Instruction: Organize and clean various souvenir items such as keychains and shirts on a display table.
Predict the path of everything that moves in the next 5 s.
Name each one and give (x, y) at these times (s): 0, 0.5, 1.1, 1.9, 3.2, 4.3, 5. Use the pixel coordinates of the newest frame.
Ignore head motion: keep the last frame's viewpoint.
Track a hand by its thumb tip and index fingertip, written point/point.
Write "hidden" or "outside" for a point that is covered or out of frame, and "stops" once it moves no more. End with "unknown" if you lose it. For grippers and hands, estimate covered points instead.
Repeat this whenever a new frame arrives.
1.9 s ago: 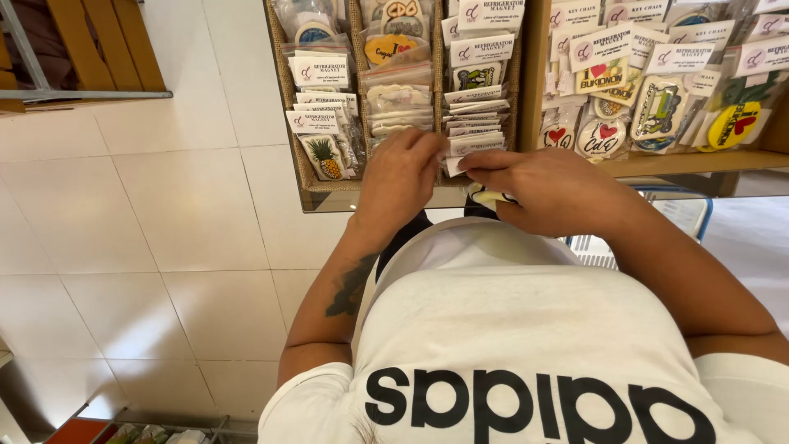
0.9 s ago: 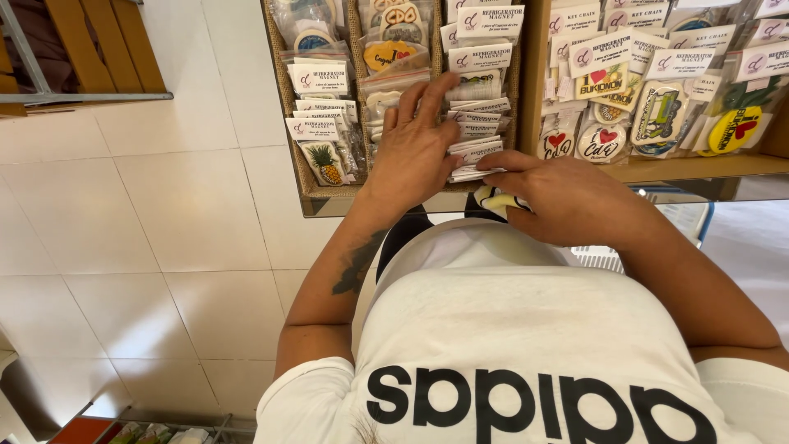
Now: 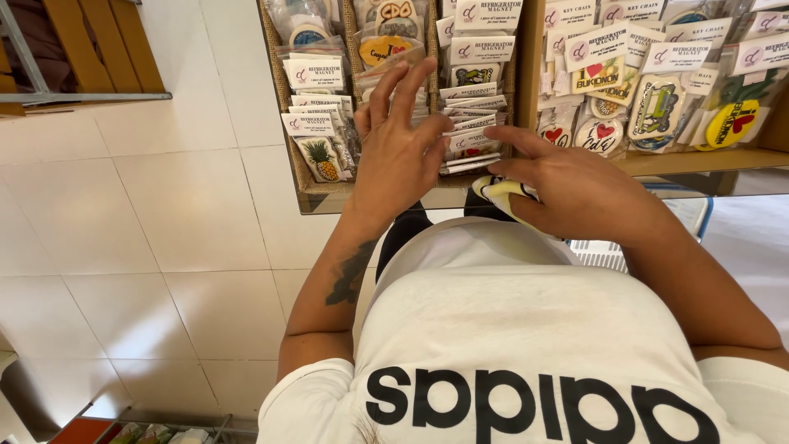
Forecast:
yellow cleaning cloth: (503, 192) (501, 197) (506, 191) (505, 190) (542, 179) (572, 149) outside
left hand: (443, 140)/(444, 132) (436, 145)/(443, 132) (432, 146)/(446, 120) (430, 141)/(439, 114) (446, 126)/(442, 85) (503, 146)/(512, 112) (589, 67)/(613, 12)
right hand: (520, 204)/(501, 173) (521, 213)/(504, 179) (522, 204)/(499, 164) (518, 200)/(493, 162) (551, 171)/(527, 128) (565, 170)/(567, 96) outside

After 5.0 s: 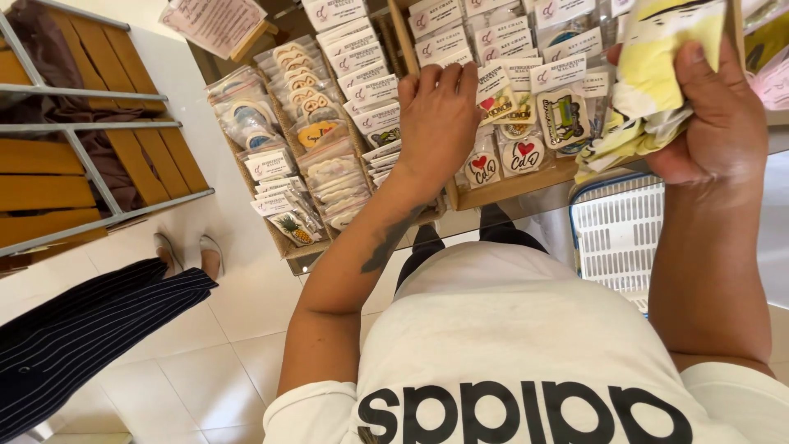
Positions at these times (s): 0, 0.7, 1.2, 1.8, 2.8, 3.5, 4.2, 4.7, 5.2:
yellow cleaning cloth: (653, 74) (658, 76) (475, 124) (475, 132) (511, 110) (630, 106) (612, 95) (495, 124) (415, 96)
packaged I love Bukidnon magnet: (491, 96) (478, 66) (424, 115) (408, 206) hidden hidden hidden hidden hidden
packaged green jeepney magnet: (562, 106) (562, 106) (562, 106) (562, 106) (562, 106) (562, 106) (550, 69) (383, 89) (353, 66)
left hand: (475, 109)/(469, 66) (467, 71)/(464, 44) (428, 130)/(420, 81) (389, 221)/(403, 201) (399, 201)/(397, 178) (525, 105)/(535, 69) (537, 62)/(530, 26) (364, 86)/(354, 66) (299, 68)/(301, 49)
right hand: (695, 47)/outside (680, 36)/(696, 13) (465, 127)/(462, 92) (464, 128)/(463, 98) (506, 102)/(509, 68) (633, 98)/(644, 67) (609, 88)/(625, 51) (504, 108)/(477, 75) (383, 65)/(391, 68)

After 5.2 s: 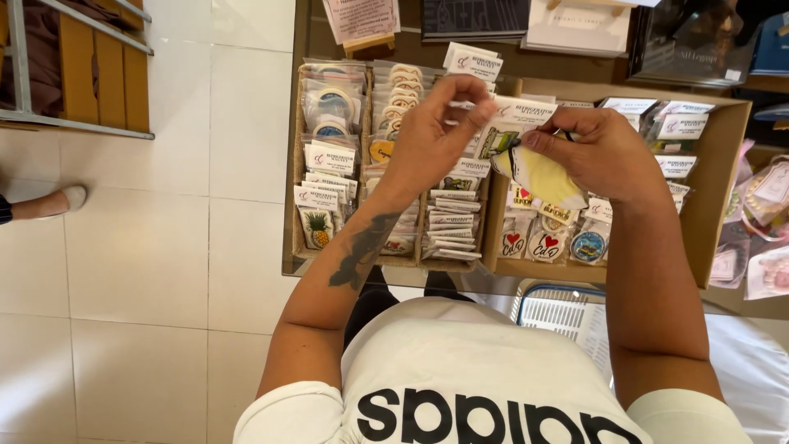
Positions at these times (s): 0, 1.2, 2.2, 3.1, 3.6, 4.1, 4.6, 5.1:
yellow cleaning cloth: (542, 175) (533, 85) (539, 94) (648, 210) (621, 250) (626, 231) (605, 211) (589, 264)
packaged green jeepney magnet: (509, 128) (487, 47) (482, 64) (487, 55) (487, 55) (487, 55) (487, 55) hidden
packaged I love Bukidnon magnet: (557, 212) (557, 212) (557, 212) (557, 212) (557, 212) (573, 182) (561, 176) (503, 205)
left hand: (489, 112)/(487, 96) (463, 87)/(462, 73) (469, 89)/(469, 62) (560, 190)/(576, 163) (560, 186)/(576, 164) (579, 172)/(588, 125) (556, 192)/(562, 115) (488, 210)/(514, 133)
right hand: (530, 139)/(530, 144) (511, 50)/(516, 51) (526, 58)/(511, 42) (670, 203)/(659, 180) (625, 245)/(626, 229) (641, 222)/(640, 211) (599, 208)/(615, 195) (558, 243)/(563, 194)

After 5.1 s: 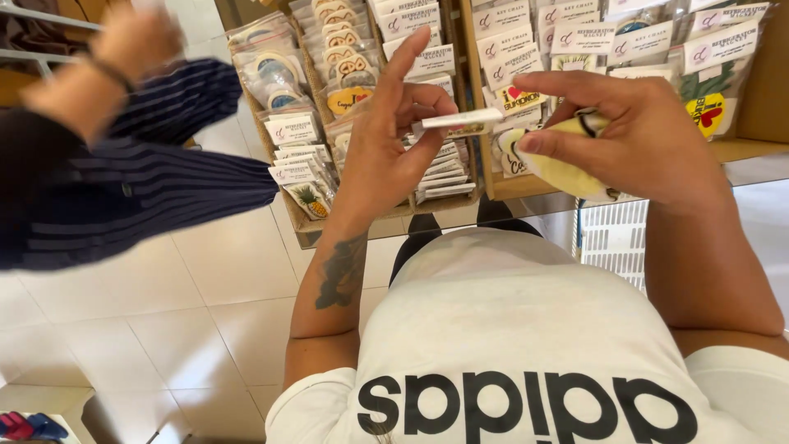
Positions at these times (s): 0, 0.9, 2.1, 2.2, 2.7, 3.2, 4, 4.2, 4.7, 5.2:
yellow cleaning cloth: (572, 165) (508, 133) hidden hidden (564, 148) (636, 163) (635, 162) (638, 159) (552, 159) (454, 197)
packaged I love Bukidnon magnet: (460, 122) (442, 96) (421, 121) (420, 121) (423, 114) stops
packaged pineapple magnet: (579, 55) (579, 55) (579, 55) (579, 55) (579, 55) (579, 55) (581, 86) (585, 85) (565, 76) (379, 144)
left hand: (442, 135)/(419, 33) (396, 162)/(413, 129) (404, 165)/(416, 133) (406, 166)/(416, 132) (404, 165)/(416, 126) (505, 109)/(525, 77) (549, 57)/(564, 43) (558, 70)/(574, 40) (547, 92)/(557, 68) (381, 154)/(367, 122)
right hand: (529, 151)/(521, 86) (467, 108)/(480, 82) (457, 105)/(442, 102) (455, 105)/(438, 106) (529, 123)/(531, 109) (633, 132)/(636, 124) (632, 132)/(634, 122) (638, 125)/(640, 119) (550, 143)/(569, 116) (454, 194)/(454, 178)

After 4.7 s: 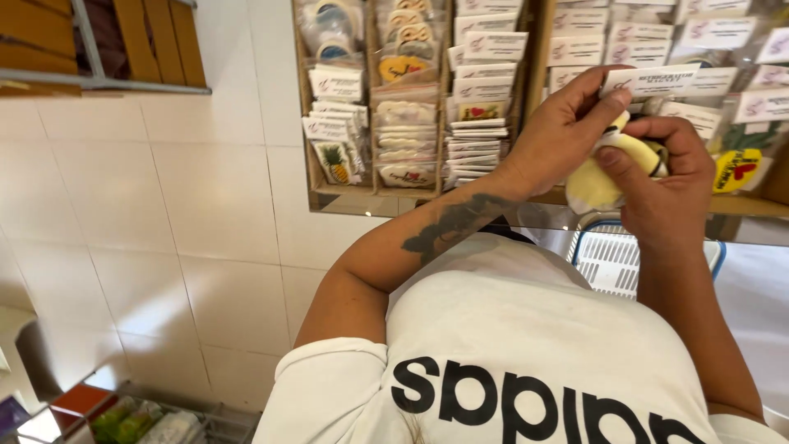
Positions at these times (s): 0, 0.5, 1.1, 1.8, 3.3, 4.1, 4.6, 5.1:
yellow cleaning cloth: (604, 173) (505, 186) (371, 183) (353, 185) (363, 206) (461, 194) (695, 167) (538, 164)
packaged pineapple magnet: (646, 91) (464, 104) (360, 106) (306, 143) (336, 151) (331, 155) stops
left hand: (621, 104)/(635, 83) (447, 123)/(444, 86) (342, 138)/(332, 99) (291, 156)/(277, 125) (326, 161)/(303, 122) (448, 185)/(452, 123) (547, 180)/(564, 147) (480, 177)/(490, 139)
right hand: (605, 157)/(634, 134) (504, 183)/(513, 166) (367, 175)/(369, 158) (357, 185)/(347, 169) (357, 200)/(359, 181) (451, 199)/(473, 149) (692, 177)/(715, 137) (560, 168)/(540, 139)

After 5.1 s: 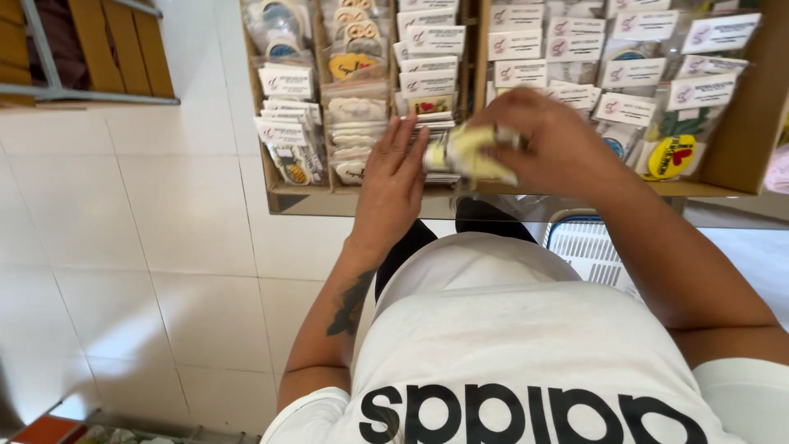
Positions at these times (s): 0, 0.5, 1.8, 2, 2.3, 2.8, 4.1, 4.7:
yellow cleaning cloth: (475, 150) (388, 116) (385, 129) (393, 131) (397, 140) (380, 157) (376, 169) (393, 170)
three-compartment tray of magnets: (355, 80) (355, 80) (353, 80) (356, 81) (348, 89) (328, 104) (339, 110) (355, 117)
left hand: (423, 167)/(427, 128) (354, 146)/(339, 110) (253, 97)/(253, 77) (252, 97)/(251, 75) (239, 106)/(242, 83) (229, 115)/(230, 92) (238, 129)/(242, 104) (250, 136)/(247, 104)
right hand: (495, 154)/(474, 125) (406, 128)/(390, 97) (401, 121)/(411, 111) (407, 125)/(419, 124) (412, 133)/(416, 132) (402, 139)/(402, 144) (387, 158)/(390, 155) (410, 161)/(407, 156)

